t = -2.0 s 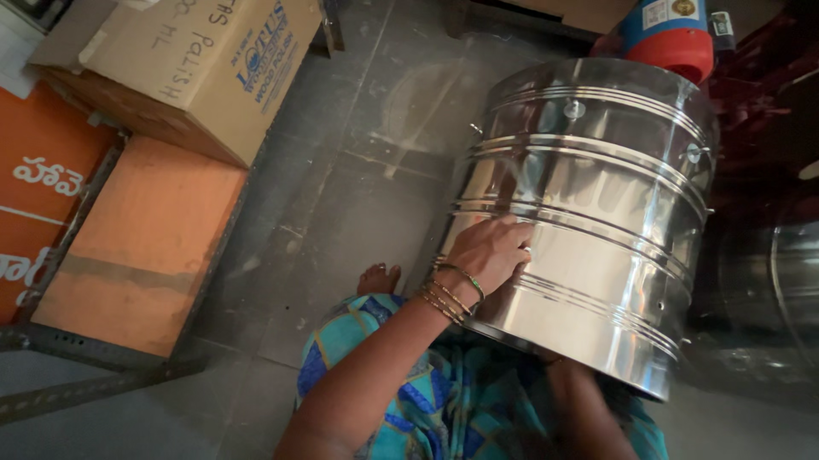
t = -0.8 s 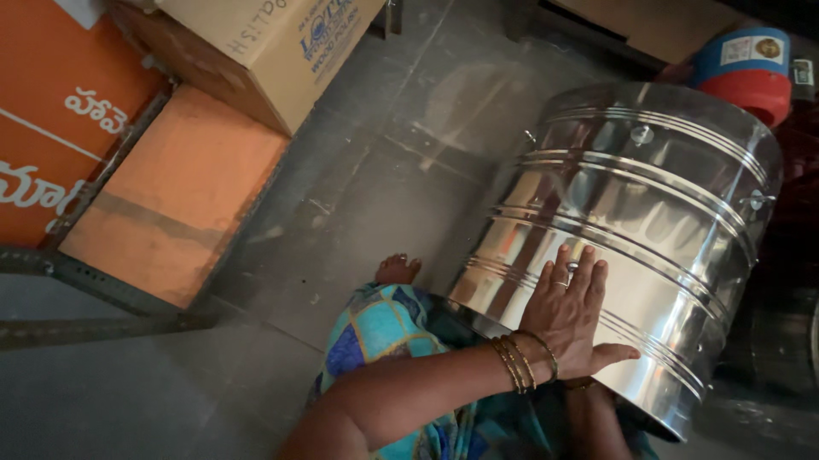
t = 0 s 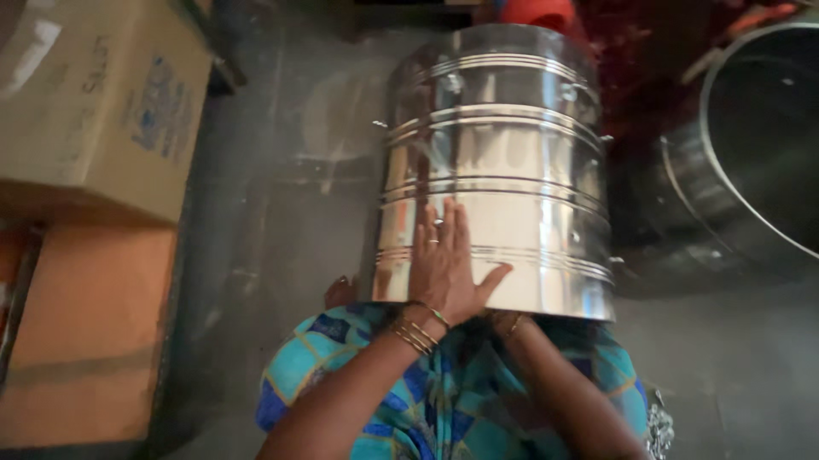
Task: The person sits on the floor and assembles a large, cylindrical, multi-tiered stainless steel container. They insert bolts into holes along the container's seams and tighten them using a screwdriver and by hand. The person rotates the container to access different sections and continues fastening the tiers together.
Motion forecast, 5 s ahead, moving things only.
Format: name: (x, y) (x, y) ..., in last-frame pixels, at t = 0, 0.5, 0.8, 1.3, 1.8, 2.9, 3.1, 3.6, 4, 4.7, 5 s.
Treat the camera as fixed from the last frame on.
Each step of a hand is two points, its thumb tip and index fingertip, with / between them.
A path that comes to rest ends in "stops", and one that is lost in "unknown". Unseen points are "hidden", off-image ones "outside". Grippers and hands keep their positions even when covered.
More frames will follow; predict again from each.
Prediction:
large ribbed stainless steel container: (493, 176) (483, 181) (483, 186) (482, 200) (485, 194) (543, 205) (542, 199) (536, 198) (538, 195) (523, 194) (472, 182)
steel bolt with washer: hidden hidden hidden hidden hidden hidden outside (580, 421) (574, 422) (676, 322) (557, 260)
left hand: (508, 267)/(454, 204) (484, 248)/(440, 192) (483, 249)/(441, 193) (434, 270)/(400, 217) (460, 288)/(422, 232) (499, 276)/(492, 232) (496, 273)/(490, 233) (490, 270)/(484, 234) (491, 269)/(480, 232) (494, 267)/(485, 227) (487, 283)/(477, 237)
right hand: (502, 253)/(471, 239) (520, 289)/(505, 280) (588, 278)/(562, 270) (537, 310)/(524, 313) (504, 317)/(477, 318) (623, 437)/(615, 439) (578, 452)/(576, 456) (578, 417)/(582, 421) (567, 416)/(570, 422) (673, 330)/(673, 322) (558, 267)/(551, 257)

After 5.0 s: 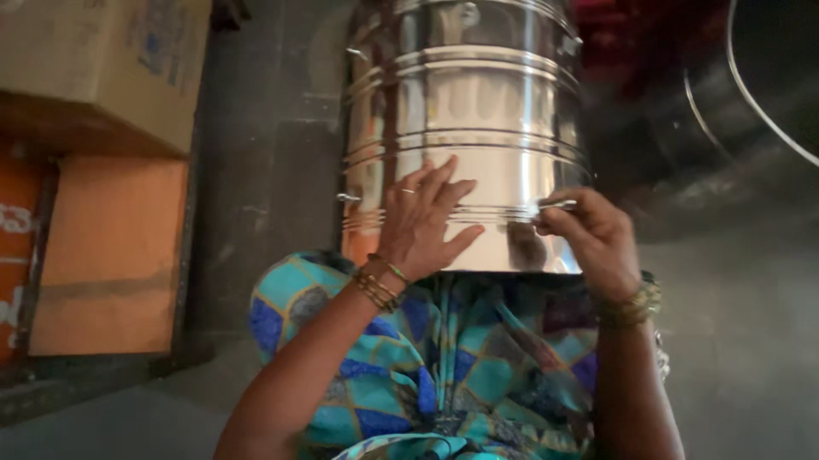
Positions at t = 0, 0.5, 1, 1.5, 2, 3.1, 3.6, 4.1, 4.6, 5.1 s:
large ribbed stainless steel container: (463, 121) (441, 130) (434, 129) (434, 131) (434, 132) (425, 134) (427, 136) (427, 132) (437, 136) (440, 138)
steel bolt with washer: (554, 204) (474, 187) (464, 185) (464, 185) (474, 187) (470, 193) (477, 182) (480, 183) (489, 185) (489, 185)
left hand: (479, 231)/(469, 182) (483, 235)/(466, 178) (484, 234)/(466, 176) (482, 233)/(465, 174) (485, 230)/(466, 172) (485, 227)/(465, 169) (485, 225)/(464, 169) (484, 225)/(465, 170) (498, 225)/(458, 156) (488, 246)/(440, 176)
right hand: (555, 211)/(548, 202) (487, 191)/(487, 180) (483, 183)/(481, 171) (484, 179)/(485, 173) (488, 181)/(496, 175) (500, 187)/(479, 182) (490, 179)/(497, 171) (501, 177)/(503, 175) (486, 117)/(494, 103) (432, 176)/(445, 128)

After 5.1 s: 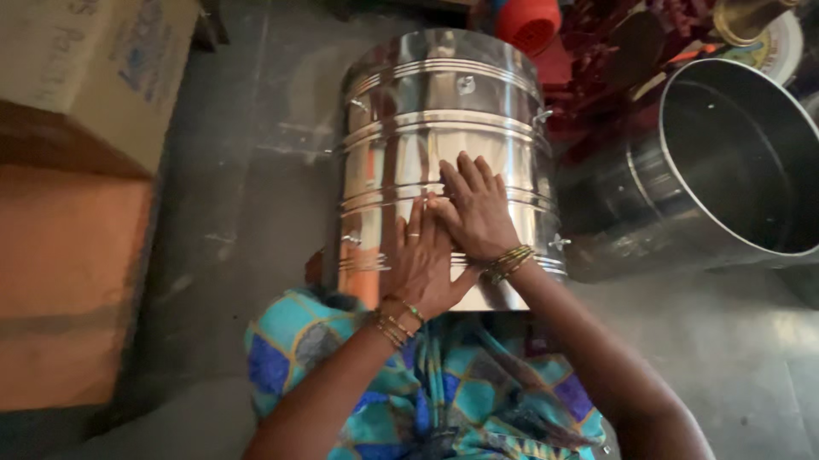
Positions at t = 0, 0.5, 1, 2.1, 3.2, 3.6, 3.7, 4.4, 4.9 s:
large ribbed stainless steel container: (445, 169) (454, 167) (449, 167) (454, 165) (488, 156) (472, 153) (461, 155) (425, 157) (424, 159)
steel bolt with washer: (487, 215) (487, 215) (487, 215) (487, 215) (490, 217) (485, 209) (479, 208) stops
left hand: (480, 269)/(443, 202) (487, 271)/(456, 203) (490, 271)/(452, 198) (491, 255)/(458, 188) (498, 224)/(488, 218) (498, 211)/(479, 208) (496, 216)/(476, 194) (493, 275)/(451, 195) (495, 274)/(454, 195)
right hand: (433, 201)/(446, 161) (429, 193)/(446, 150) (444, 191)/(456, 153) (570, 179)/(539, 165) (549, 224)/(535, 209) (538, 211)/(531, 201) (531, 206)/(524, 194) (471, 205)/(479, 205) (492, 215)/(484, 201)

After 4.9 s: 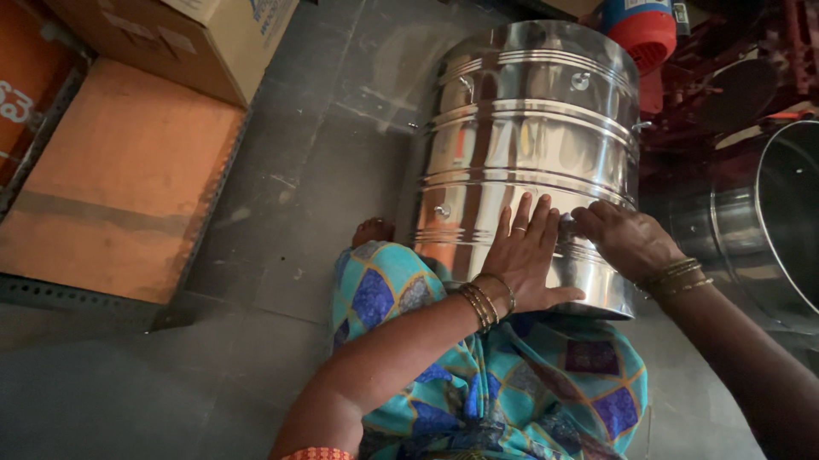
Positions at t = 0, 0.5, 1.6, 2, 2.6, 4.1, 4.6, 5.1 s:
right hand: (584, 234)/(578, 218) (572, 221)/(575, 220) (576, 219)/(582, 216) (584, 228)/(580, 222) (590, 218)/(582, 206) (570, 214)/(580, 212) stops

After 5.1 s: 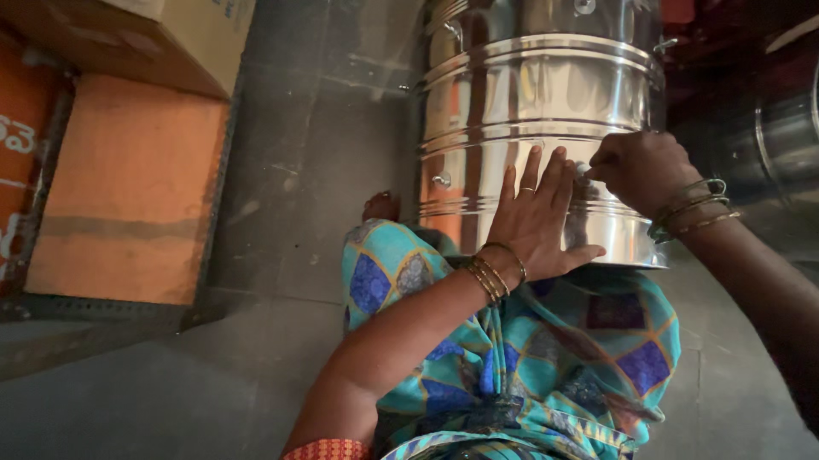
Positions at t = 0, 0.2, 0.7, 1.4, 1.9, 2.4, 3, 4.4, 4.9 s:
left hand: (602, 252)/(566, 160) (602, 252)/(567, 161) (592, 243)/(575, 167) (586, 276)/(580, 167) (585, 273)/(578, 168) stops
right hand: (592, 164)/(601, 163) (595, 170)/(602, 168) (605, 177)/(600, 162) (588, 167)/(594, 165) (593, 169)/(599, 164) (594, 168)/(599, 162) (600, 167)/(601, 162) (608, 180)/(603, 164) (600, 176)/(602, 176)

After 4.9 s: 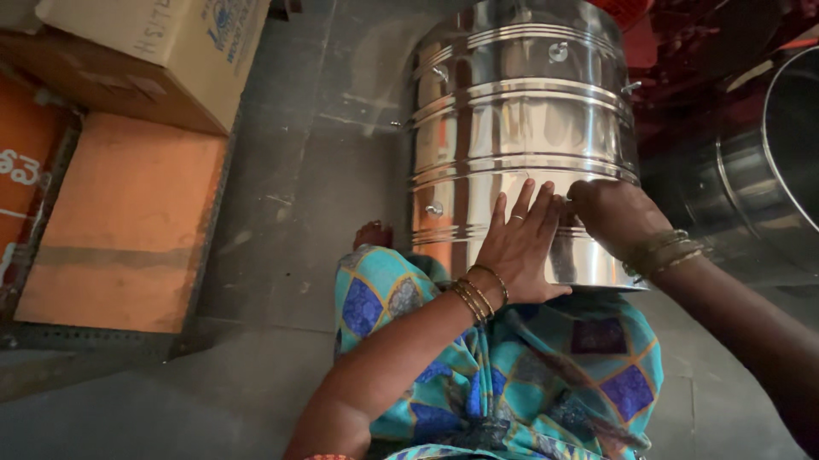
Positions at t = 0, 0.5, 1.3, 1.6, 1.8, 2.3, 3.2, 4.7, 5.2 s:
large ribbed stainless steel container: (522, 146) (520, 146) (522, 150) (522, 156) (515, 160) (597, 163) (573, 162) (522, 165) (501, 150)
steel bolt with washer: (564, 201) (570, 205) (588, 186) hidden hidden hidden hidden hidden hidden
red-handled screwdriver: hidden hidden hidden hidden hidden (706, 321) (612, 303) (733, 360) (614, 203)
left hand: (566, 292)/(554, 196) (567, 294)/(556, 197) (566, 291)/(554, 196) (578, 293)/(561, 202) (569, 279)/(558, 206) (553, 279)/(567, 236) (512, 260)/(526, 249) (504, 291)/(522, 269) (515, 288)/(534, 269)
right hand: (575, 206)/(578, 206) (580, 204)/(598, 219) (601, 195)/(593, 185) (599, 213)/(619, 194) (576, 217)/(589, 202) (604, 234)/(610, 215) (604, 331)/(613, 327) outside/(794, 356) (734, 182)/(699, 160)

